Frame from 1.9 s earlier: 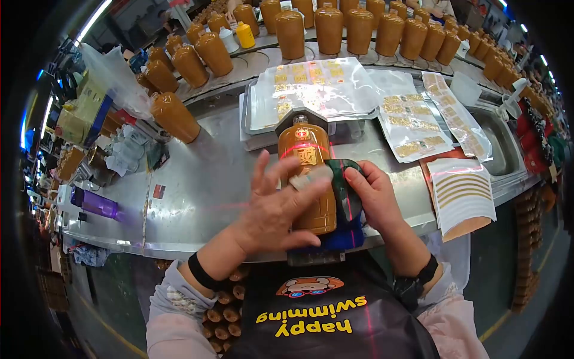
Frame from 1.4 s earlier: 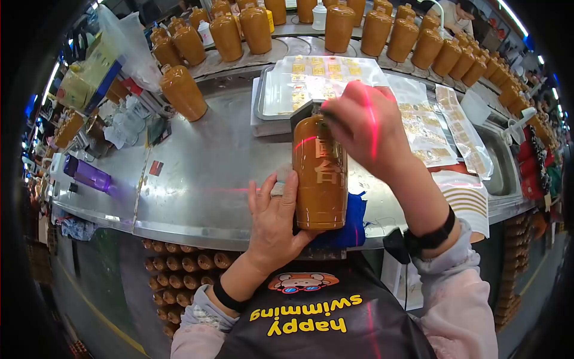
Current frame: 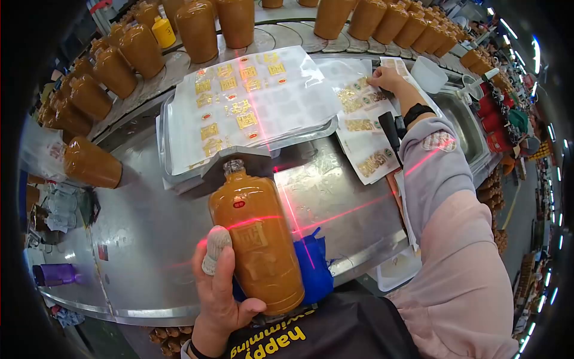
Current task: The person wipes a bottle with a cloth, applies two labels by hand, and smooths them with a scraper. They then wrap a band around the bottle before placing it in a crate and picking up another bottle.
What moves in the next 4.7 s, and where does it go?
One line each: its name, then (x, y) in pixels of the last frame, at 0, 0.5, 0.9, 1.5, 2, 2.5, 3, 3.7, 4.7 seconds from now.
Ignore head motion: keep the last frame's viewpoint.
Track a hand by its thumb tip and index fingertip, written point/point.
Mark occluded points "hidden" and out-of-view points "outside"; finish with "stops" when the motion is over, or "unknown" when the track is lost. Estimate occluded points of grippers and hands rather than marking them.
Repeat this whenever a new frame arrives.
brown ceramic bottle with gold characters: (257, 241) (259, 250) (256, 261) stops
green plastic scraper: hidden hidden hidden (366, 299) (371, 314) (351, 280) (352, 262) (347, 262) (306, 260)
clear gold label with green emblem: (357, 88) (365, 100) (409, 342) outside outside (266, 349) (270, 327) (270, 319) (268, 315)
left hand: (269, 308)/(228, 246) (268, 306)/(229, 248) (251, 286)/(230, 236) (312, 324)/(305, 312) (303, 341)/(294, 331) (254, 313)/(249, 312) (251, 291)/(243, 291) (251, 288)/(240, 292) (252, 289)/(238, 289)
right hand: (365, 82)/(373, 81) (373, 80)/(375, 75) (385, 102)/(391, 92) (324, 318)/(330, 303) (333, 327)/(341, 317) (323, 285)/(327, 280) (328, 263)/(331, 262) (325, 264)/(326, 261) (285, 278)/(283, 224)

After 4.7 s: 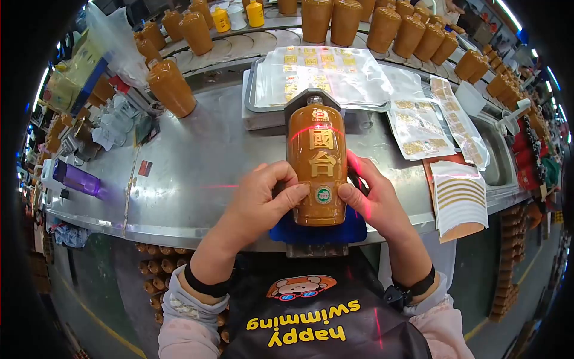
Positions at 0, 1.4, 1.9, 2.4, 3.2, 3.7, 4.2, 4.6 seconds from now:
left hand: (306, 190)/(289, 194) (310, 197)/(285, 162) (311, 197)/(285, 161) (309, 196)/(284, 160) (309, 206)/(286, 158) (307, 205)/(285, 158) (324, 208)/(288, 160) (317, 231)/(286, 163)
right hand: (336, 190)/(343, 151) (336, 197)/(344, 150) (337, 198)/(343, 150) (337, 195)/(341, 151) (335, 212)/(341, 149) (335, 210)/(343, 150) (337, 202)/(343, 152) (335, 209)/(342, 150)

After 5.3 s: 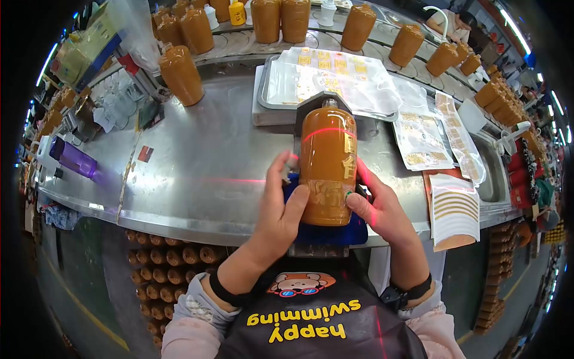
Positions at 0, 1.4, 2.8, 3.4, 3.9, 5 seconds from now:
green plastic scraper: (362, 192) (377, 178) (376, 196) (374, 194) (359, 196) (351, 222)
left hand: (316, 196)/(296, 156) (332, 228)/(300, 169) (324, 217)/(298, 161) (325, 184)/(300, 150) (336, 196)/(299, 148) (326, 223)/(303, 158)
right hand: (345, 198)/(350, 155) (368, 199)/(355, 182) (355, 197)/(362, 190) (357, 191)/(360, 185) (368, 184)/(370, 171) (352, 211)/(355, 194)

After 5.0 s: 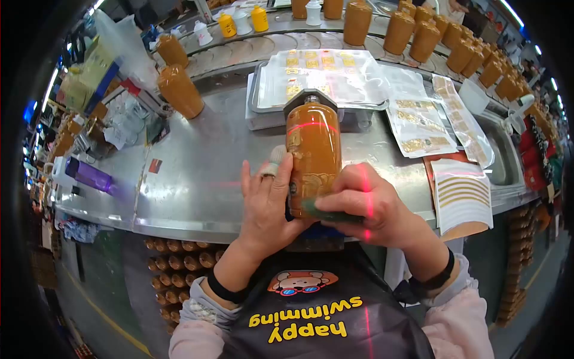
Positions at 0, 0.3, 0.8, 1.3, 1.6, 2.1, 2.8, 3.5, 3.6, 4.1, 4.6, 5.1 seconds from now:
brown ceramic bottle with gold characters: (314, 158) (313, 158) (309, 160) (308, 160) (309, 158) (305, 160) (303, 151) (307, 156) (308, 156) (313, 160) (319, 154) (320, 156)
green plastic scraper: (330, 211) (325, 189) (329, 159) (334, 164) (306, 221) (335, 201) (351, 182) (335, 193) (341, 195) (356, 198) (360, 193) (370, 185)
left hand: (316, 216)/(283, 154) (318, 218)/(280, 155) (319, 219)/(278, 156) (317, 222)/(276, 157) (317, 219)/(278, 157) (298, 205)/(281, 159) (330, 219)/(323, 176) (316, 220)/(308, 184) (312, 217)/(303, 182) (305, 218)/(277, 180) (319, 191)/(335, 156) (323, 196)/(342, 170)
right hand: (332, 201)/(330, 183) (330, 164)/(331, 149) (330, 152)/(334, 141) (324, 165)/(330, 153) (324, 207)/(309, 190) (329, 214)/(325, 195) (344, 170)/(345, 166) (339, 179)/(341, 176) (341, 181)/(342, 180) (355, 188)/(354, 187) (363, 180)/(363, 181) (373, 172)/(371, 173)

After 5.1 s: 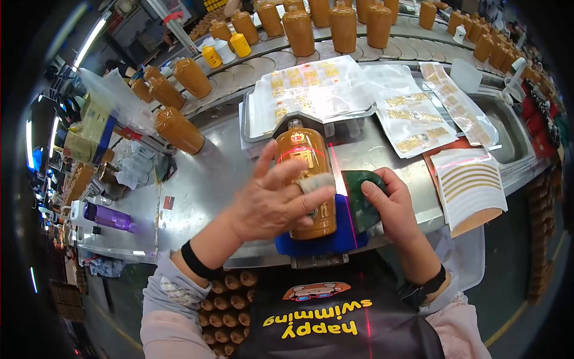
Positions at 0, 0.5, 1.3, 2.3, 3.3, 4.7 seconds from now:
green plastic scraper: (362, 197) (365, 196) (398, 183) (317, 159) hidden hidden
clear gold label with green emblem: (313, 210) (311, 210) (307, 210) (311, 210) (303, 207) (296, 204)
thin gold band strip: hidden hidden hidden hidden (466, 196) (456, 212)
left hand: (315, 217)/(329, 189) (312, 211)/(323, 182) (304, 227)/(284, 175) (325, 242)/(275, 184) (326, 239)/(279, 182) (315, 230)/(278, 188)
right hand: (363, 184)/(362, 185) (367, 185)/(367, 185) (396, 170)/(399, 158) (314, 145)/(317, 133) (472, 205)/(464, 192) (465, 215)/(467, 210)

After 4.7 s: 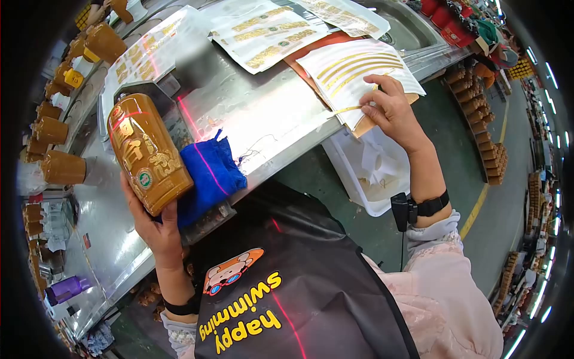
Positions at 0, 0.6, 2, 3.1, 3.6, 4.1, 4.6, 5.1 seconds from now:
brown ceramic bottle with gold characters: (148, 153) (142, 151) (135, 159) (135, 157) (136, 158) (128, 165) (126, 164) (127, 157)
clear gold label with green emblem: (146, 179) (163, 166) (149, 178) (149, 176) (151, 176) (145, 181) stops
thin gold band strip: (352, 108) (323, 86) (166, 201) (172, 197) (171, 196) (175, 194) (173, 194) (185, 186)
left hand: (171, 197)/(124, 172) (176, 197)/(122, 177) (146, 210)/(146, 207) (150, 204)/(137, 192) (155, 203)/(134, 191) (175, 228)/(171, 225) (169, 227)/(164, 230) (174, 229)/(173, 230)
right hand: (366, 108)/(366, 102) (338, 85)/(342, 87) (183, 191)/(189, 182) (187, 184)/(188, 179) (176, 188)/(188, 182) (178, 194)/(190, 180) (184, 197)/(197, 182) (207, 180)/(223, 169)

